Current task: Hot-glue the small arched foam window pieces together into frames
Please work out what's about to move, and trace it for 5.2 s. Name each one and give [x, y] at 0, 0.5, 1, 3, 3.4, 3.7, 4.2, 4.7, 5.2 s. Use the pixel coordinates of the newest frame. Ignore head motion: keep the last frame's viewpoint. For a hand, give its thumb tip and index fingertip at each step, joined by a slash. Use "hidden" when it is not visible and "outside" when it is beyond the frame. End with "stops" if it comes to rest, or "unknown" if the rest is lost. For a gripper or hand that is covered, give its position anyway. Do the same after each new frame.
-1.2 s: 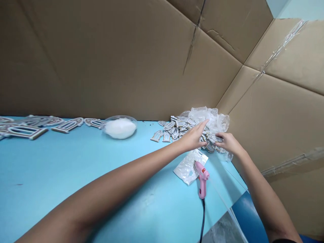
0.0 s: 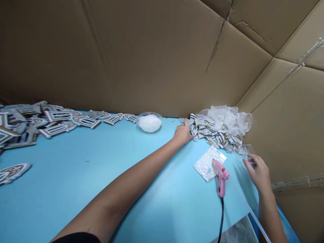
arched foam window piece: hidden hidden hidden hidden [58, 183] [31, 230] [80, 199] [87, 185] [97, 182]
arched foam window piece: hidden hidden hidden hidden hidden hidden [58, 197] [67, 195] [67, 195]
heap of arched foam window pieces: [213, 132] [212, 132] [210, 134] [193, 139] stops
left hand: [193, 136]/[187, 120] [182, 142]/[184, 125] [175, 141]/[182, 126] [20, 175]/[20, 161] [49, 194]/[71, 169] [48, 194]/[64, 176] [67, 210]/[81, 196] outside outside
right hand: [244, 159]/[245, 157] [238, 169]/[238, 166] [238, 170]/[236, 168] unknown

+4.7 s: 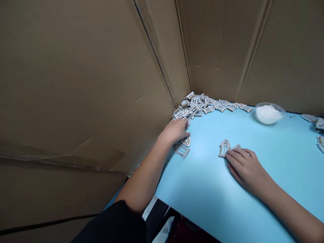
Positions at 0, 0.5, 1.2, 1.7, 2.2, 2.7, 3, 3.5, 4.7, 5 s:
arched foam window piece: [237, 148] [241, 149] hidden hidden hidden [249, 147] [246, 144] [246, 146] [249, 149] [249, 149]
arched foam window piece: [224, 148] [224, 148] [224, 148] [224, 148] [232, 147] [235, 145] stops
arched foam window piece: hidden [186, 125] [217, 150] [219, 147] [221, 144] [223, 142] [225, 140] [221, 140] stops
arched foam window piece: [186, 140] [186, 140] [186, 140] [186, 140] [186, 140] [186, 140] [186, 140] [191, 145] [248, 166] [248, 168]
arched foam window piece: [182, 151] [182, 151] [182, 151] [182, 151] [182, 151] [182, 151] [182, 151] [182, 151] [226, 164] [224, 163]
left hand: [187, 134]/[186, 128] [184, 133]/[188, 127] [221, 159]/[223, 148] [217, 148]/[215, 147] [222, 156]/[223, 152] [228, 153]/[228, 152] [230, 154]/[231, 149] [197, 143]/[197, 136] [225, 170]/[224, 158] [214, 166]/[222, 164]
right hand: [230, 162]/[224, 159] [231, 160]/[229, 162] [231, 158]/[231, 162] [232, 157]/[233, 161] [232, 156]/[232, 160] [240, 157]/[245, 160] [238, 155]/[239, 155] [237, 155]/[239, 154] [256, 180]/[247, 183] [253, 181]/[244, 183]

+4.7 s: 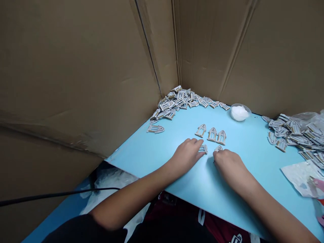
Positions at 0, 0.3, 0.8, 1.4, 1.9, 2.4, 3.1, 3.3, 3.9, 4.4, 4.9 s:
arched foam window piece: [221, 137] [221, 137] [221, 137] [221, 137] [221, 137] [221, 137] [222, 132] [222, 131] [225, 131] stops
arched foam window piece: [212, 134] [212, 134] [212, 134] [212, 134] [212, 134] [212, 134] [212, 133] [214, 130] [219, 128] stops
arched foam window piece: [201, 130] [201, 130] [201, 130] [201, 130] [201, 130] [201, 130] [202, 129] [205, 128] [210, 125] stops
arched foam window piece: [219, 150] [218, 151] [218, 151] [219, 150] hidden hidden hidden [217, 153] [224, 147] stops
arched foam window piece: [202, 149] [201, 149] [208, 155] [208, 151] [208, 151] [208, 151] [210, 146] [210, 145] [216, 141] stops
arched foam window piece: [156, 129] [156, 129] [156, 129] [158, 130] [191, 145] [198, 149] [202, 147] [204, 145] [210, 140] stops
left hand: [201, 154]/[201, 145] [193, 151]/[199, 150] [202, 154]/[208, 156] [160, 134]/[162, 127] [191, 156]/[191, 148] [201, 156]/[201, 155] [208, 162]/[211, 132] [212, 158]/[215, 133] [219, 148]/[219, 129] [214, 143]/[217, 132] [215, 142]/[218, 133]
right hand: [223, 160]/[217, 163] [221, 160]/[215, 163] [224, 161]/[219, 165] [219, 163]/[217, 163] [215, 158]/[214, 162] [214, 157]/[212, 160] [210, 151]/[210, 139] [212, 146]/[211, 134] [218, 140]/[220, 130] [222, 137]/[220, 135] [223, 136]/[221, 134]

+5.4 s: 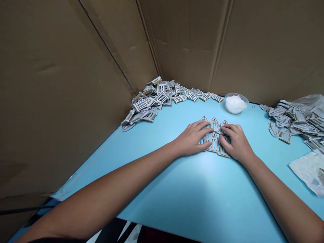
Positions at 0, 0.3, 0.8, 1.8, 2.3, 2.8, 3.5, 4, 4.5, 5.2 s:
left hand: [210, 144]/[213, 131] [210, 144]/[214, 131] [210, 144]/[213, 132] [211, 139]/[213, 134] [210, 139]/[213, 133] [210, 139]/[213, 133] [207, 149]/[207, 140] [208, 152]/[207, 139] [208, 155]/[208, 138] [210, 156]/[211, 137]
right hand: [220, 135]/[218, 131] [225, 134]/[217, 130] [224, 134]/[217, 130] [224, 135]/[216, 133] [224, 136]/[216, 134] [224, 135]/[217, 133] [224, 138]/[219, 141] stops

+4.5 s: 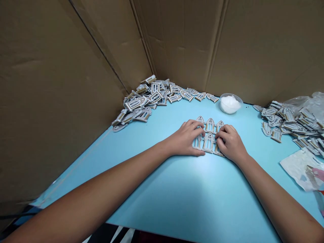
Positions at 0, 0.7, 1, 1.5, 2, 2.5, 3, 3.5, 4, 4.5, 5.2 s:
small stack of translucent film panes: hidden hidden hidden hidden hidden hidden [230, 99] [224, 98] [201, 117] [200, 109] [193, 105]
left hand: [203, 155]/[203, 138] [205, 156]/[206, 137] [206, 156]/[204, 138] [207, 156]/[209, 131] [208, 153]/[209, 130] [208, 151]/[209, 129] [208, 151]/[209, 129] [204, 128]/[202, 112] [204, 116]/[204, 122] [203, 111]/[200, 113] [200, 109]/[194, 111]
right hand: [219, 137]/[215, 141] [218, 137]/[214, 141] [218, 137]/[214, 141] [225, 125]/[220, 124] [230, 99]/[223, 100] [230, 100]/[231, 99] [230, 101]/[229, 100] [226, 98]/[224, 99] [201, 115]/[206, 117] [199, 110]/[205, 111] [203, 111]/[203, 111]

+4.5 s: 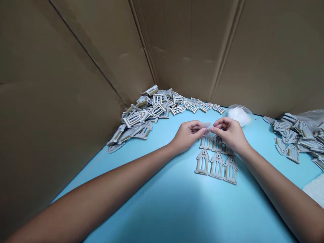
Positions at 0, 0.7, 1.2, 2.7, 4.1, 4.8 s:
small stack of translucent film panes: [208, 127] [200, 123] [201, 125] [205, 128] [215, 139] [215, 139]
left hand: [211, 131]/[207, 131] [208, 128]/[201, 128] [204, 130]/[201, 130] [208, 129]/[211, 134] [213, 141]/[214, 144] [216, 143]/[214, 146]
right hand: [207, 129]/[213, 128] [211, 130]/[211, 129] [206, 140]/[205, 138] [219, 141]/[220, 140] [233, 145]/[231, 142] [230, 147]/[233, 147]

